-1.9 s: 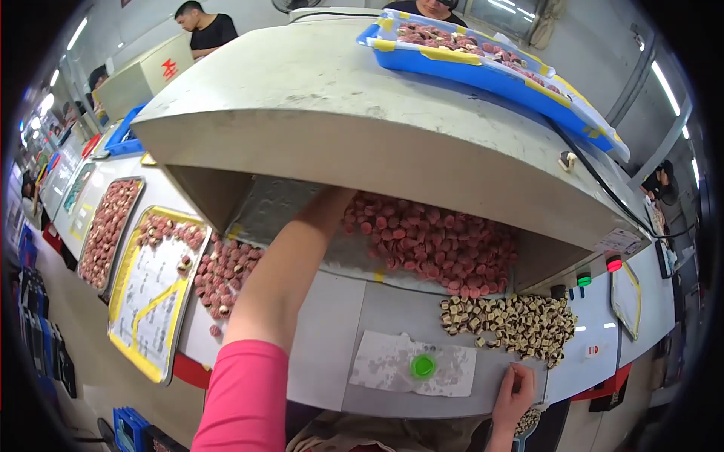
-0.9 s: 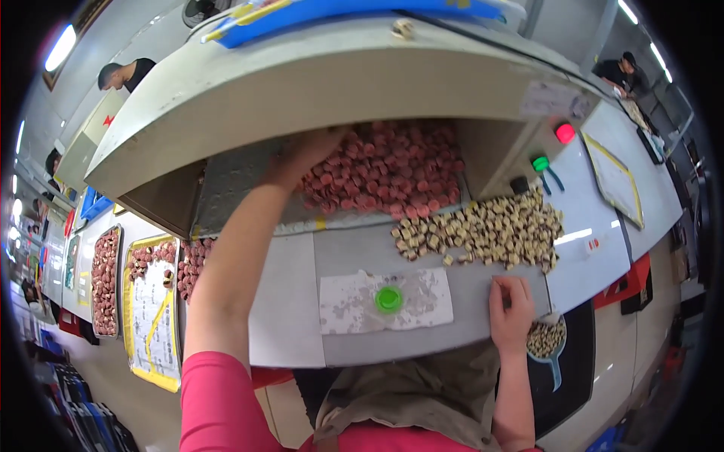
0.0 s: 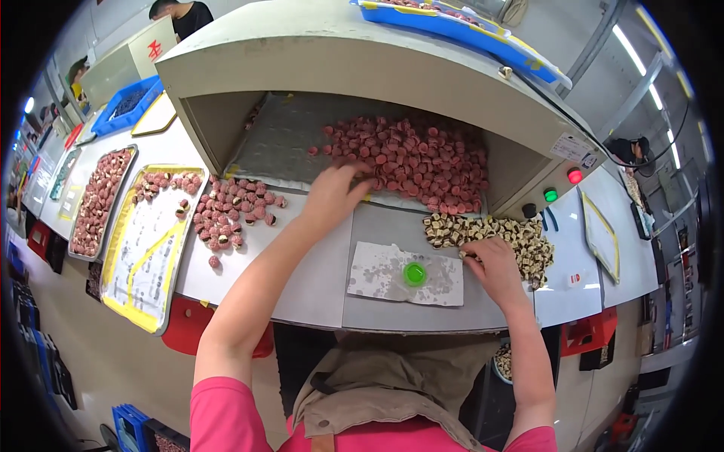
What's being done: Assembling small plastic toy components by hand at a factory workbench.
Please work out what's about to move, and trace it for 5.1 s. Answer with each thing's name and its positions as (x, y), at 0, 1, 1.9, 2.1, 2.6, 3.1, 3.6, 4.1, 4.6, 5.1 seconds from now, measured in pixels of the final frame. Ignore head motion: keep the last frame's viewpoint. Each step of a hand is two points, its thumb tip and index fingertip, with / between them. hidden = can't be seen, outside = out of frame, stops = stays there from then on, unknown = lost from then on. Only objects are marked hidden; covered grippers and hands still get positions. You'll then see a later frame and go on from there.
pink plastic cap: hidden (328, 203) (394, 295) (390, 296) (399, 292) (399, 289) (401, 287) (423, 302) (454, 317) (459, 316)
cream and brown toy piece: (463, 254) hidden (480, 280) (476, 277) (423, 269) (421, 270) (406, 293) (422, 312) (446, 324) (439, 318)
left hand: (361, 184)/(360, 169) (336, 207)/(334, 192) (385, 291)/(396, 283) (379, 294)/(390, 283) (393, 296)/(399, 281) (392, 291)/(398, 279) (394, 295)/(399, 282) (414, 307)/(417, 281) (448, 312)/(447, 290) (457, 306)/(458, 292)

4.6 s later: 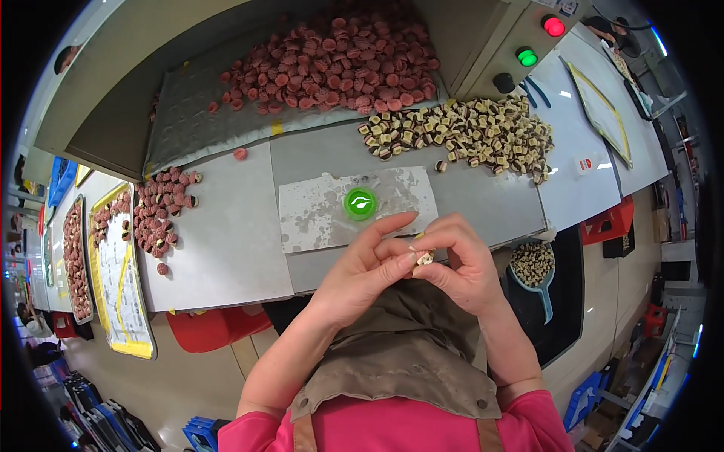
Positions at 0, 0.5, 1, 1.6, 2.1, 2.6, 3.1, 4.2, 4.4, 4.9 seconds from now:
pink plastic cap: (420, 260) (419, 256) (414, 254) (213, 236) (133, 226) (121, 242) stops
cream and brown toy piece: (424, 259) (414, 253) (409, 247) hidden hidden (116, 262) (116, 262) hidden hidden hidden
pink plastic cap: (240, 154) (240, 154) (240, 154) (240, 154) (240, 154) hidden hidden hidden hidden (338, 243)
cream and brown toy piece: (441, 166) (441, 166) (441, 166) (441, 166) hidden hidden hidden hidden hidden (437, 189)
left hand: (407, 256)/(407, 218) (414, 247)/(421, 220) (404, 238)/(416, 222) (300, 252)/(302, 225) (129, 241)/(121, 234) (258, 156)/(244, 146) (242, 198)/(229, 190) (330, 266)/(342, 242) (320, 253)/(331, 232) (328, 252)/(335, 227)
right hand: (414, 276)/(414, 245) (419, 274)/(426, 244) (433, 260)/(428, 242) (468, 211)/(464, 195) (456, 174)/(454, 159) (428, 185)/(431, 166) (430, 187)/(438, 163) (452, 195)/(452, 179) (430, 197)/(424, 179) (444, 199)/(442, 177)

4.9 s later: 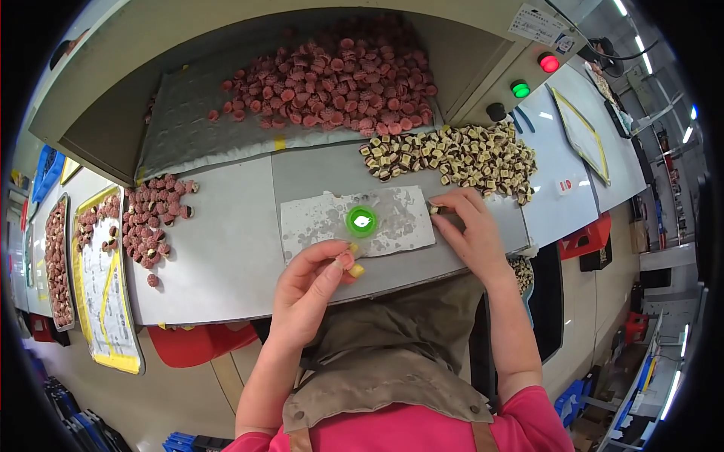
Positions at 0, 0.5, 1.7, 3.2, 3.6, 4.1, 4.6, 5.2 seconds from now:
pink plastic cap: (345, 260) hidden (327, 256) (356, 269) (353, 264) (326, 256) stops
cream and brown toy piece: (433, 210) (444, 203) (356, 219) (363, 269) (361, 264) (355, 229) (329, 258) (334, 258)
right hand: (440, 220)/(439, 199) (453, 207)/(448, 194) (370, 225)/(362, 210) (371, 277)/(371, 260) (370, 271)/(366, 257) (375, 235)/(363, 220) (348, 263)/(338, 246) (346, 266)/(336, 249)

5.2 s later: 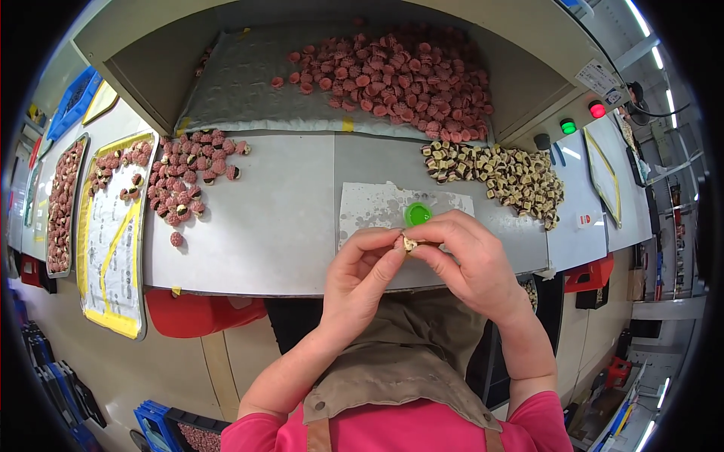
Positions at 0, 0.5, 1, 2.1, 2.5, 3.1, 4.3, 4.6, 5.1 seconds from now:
pink plastic cap: (402, 243) (436, 264) (466, 282) (467, 295) (471, 341) (473, 397) (465, 292) (470, 296) (351, 287)
cream and brown toy piece: (409, 244) (428, 267) (463, 284) (461, 295) (450, 344) (458, 385) (466, 296) (464, 300) hidden
left hand: (393, 252)/(398, 234) (409, 268)/(412, 239) (455, 296)/(431, 231) (442, 286)/(446, 256) (450, 340)/(452, 300) (456, 384)/(460, 345) (462, 303)/(461, 279) (459, 309)/(461, 287) (300, 274)/(302, 256)
right hand: (418, 254)/(416, 235) (421, 278)/(431, 253) (446, 298)/(449, 275) (442, 310)/(446, 282) (438, 359)/(443, 338) (463, 394)/(460, 381) (477, 300)/(488, 292) (474, 302)/(485, 295) (492, 272)/(494, 267)

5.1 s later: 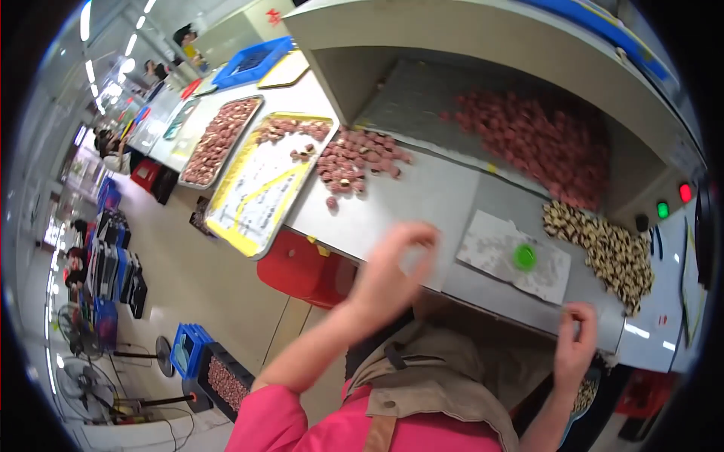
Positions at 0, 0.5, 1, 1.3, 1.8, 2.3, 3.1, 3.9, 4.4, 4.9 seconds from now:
pink plastic cap: (440, 269) (343, 209) (269, 166) stops
pink plastic cap: hidden hidden hidden (491, 176) (520, 258) (505, 246) (504, 239) (507, 237) (515, 241) (525, 260)
cream and brown toy piece: hidden hidden (583, 254) (584, 253) (582, 271) (582, 273) (519, 248) (529, 256) (518, 266) (521, 285)
left hand: (421, 251)/(428, 236) (330, 143)/(327, 131) (488, 153)/(484, 140) (482, 180)/(482, 174) (497, 260)/(510, 259) (487, 257)/(503, 249) (494, 260)/(504, 246) (498, 258)/(509, 250) (504, 270)/(512, 255) (514, 277)/(520, 250)
right hand: (562, 316)/(565, 311) (596, 282)/(602, 269) (591, 267)/(596, 255) (587, 262)/(590, 251) (580, 282)/(585, 263) (584, 283)/(587, 271) (529, 256)/(528, 243) (532, 266)/(534, 252) (516, 276)/(524, 262) (510, 295)/(517, 272)

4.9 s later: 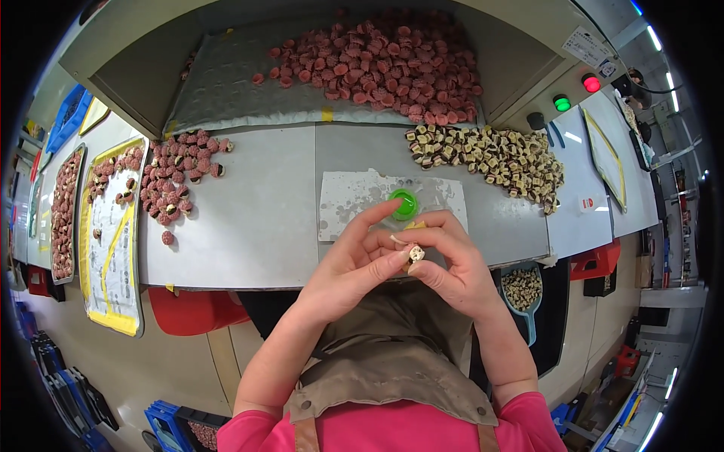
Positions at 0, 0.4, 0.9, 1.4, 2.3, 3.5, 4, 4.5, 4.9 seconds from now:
pink plastic cap: (409, 253) (418, 263) (441, 272) (438, 266) (96, 243) stops
cream and brown toy piece: (416, 254) (421, 262) (417, 272) (414, 265) hidden hidden hidden hidden hidden
pink plastic cap: hidden hidden hidden hidden hidden (354, 216) (369, 227) (374, 227) (379, 231)
cream and brown toy piece: hidden hidden hidden hidden hidden (493, 203) (492, 203) (398, 204) (410, 203)
right hand: (408, 273)/(406, 240) (409, 281)/(407, 255) (415, 289)/(422, 256) (428, 279)/(420, 256) (499, 190)/(501, 182) (501, 209)/(499, 194) (496, 210)/(498, 195) (415, 211)/(409, 196) (419, 216)/(415, 199)

